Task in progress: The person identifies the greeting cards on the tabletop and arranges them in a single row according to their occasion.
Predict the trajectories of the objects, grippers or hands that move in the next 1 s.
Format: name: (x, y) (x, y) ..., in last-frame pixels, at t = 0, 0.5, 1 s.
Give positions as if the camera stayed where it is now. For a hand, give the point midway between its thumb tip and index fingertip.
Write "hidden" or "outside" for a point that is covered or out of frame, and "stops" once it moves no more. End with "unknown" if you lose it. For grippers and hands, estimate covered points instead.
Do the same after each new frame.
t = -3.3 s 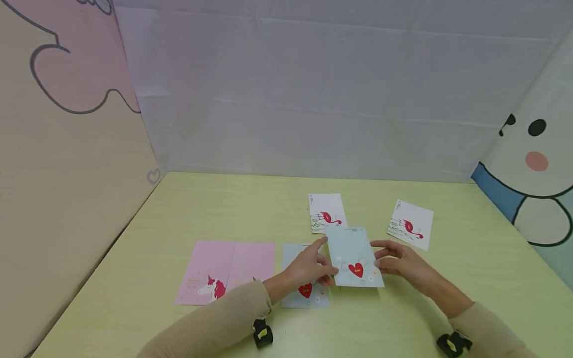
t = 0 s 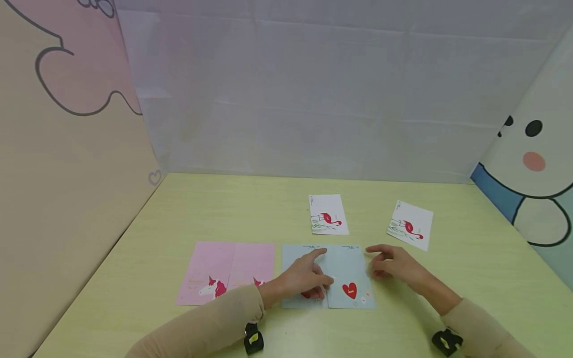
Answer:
left hand: (329, 264) (319, 223) (309, 212)
right hand: (367, 257) (386, 220) (384, 209)

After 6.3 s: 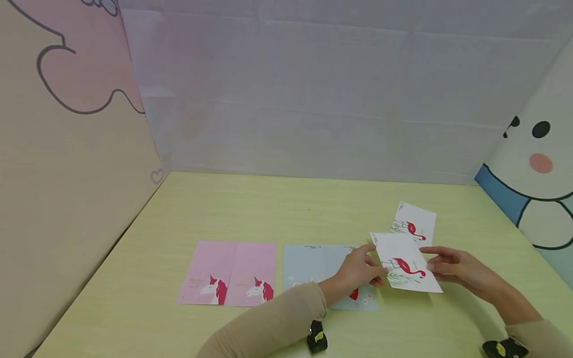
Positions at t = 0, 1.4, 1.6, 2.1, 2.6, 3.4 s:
white flamingo card: (405, 262) (405, 279) stops
left hand: (381, 258) (388, 284) (387, 285) (387, 284) (387, 239) (389, 221)
right hand: (422, 259) (421, 275) (422, 275) unknown

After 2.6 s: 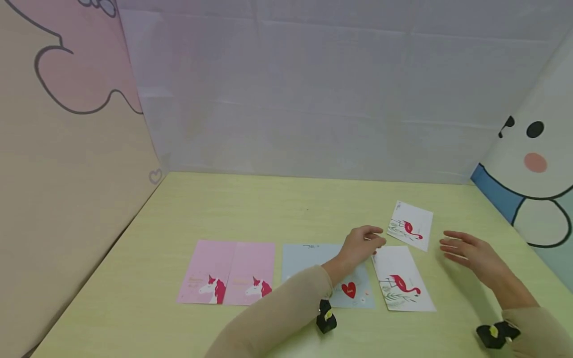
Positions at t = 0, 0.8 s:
left hand: (384, 237) (386, 221)
right hand: (442, 236) (451, 224)

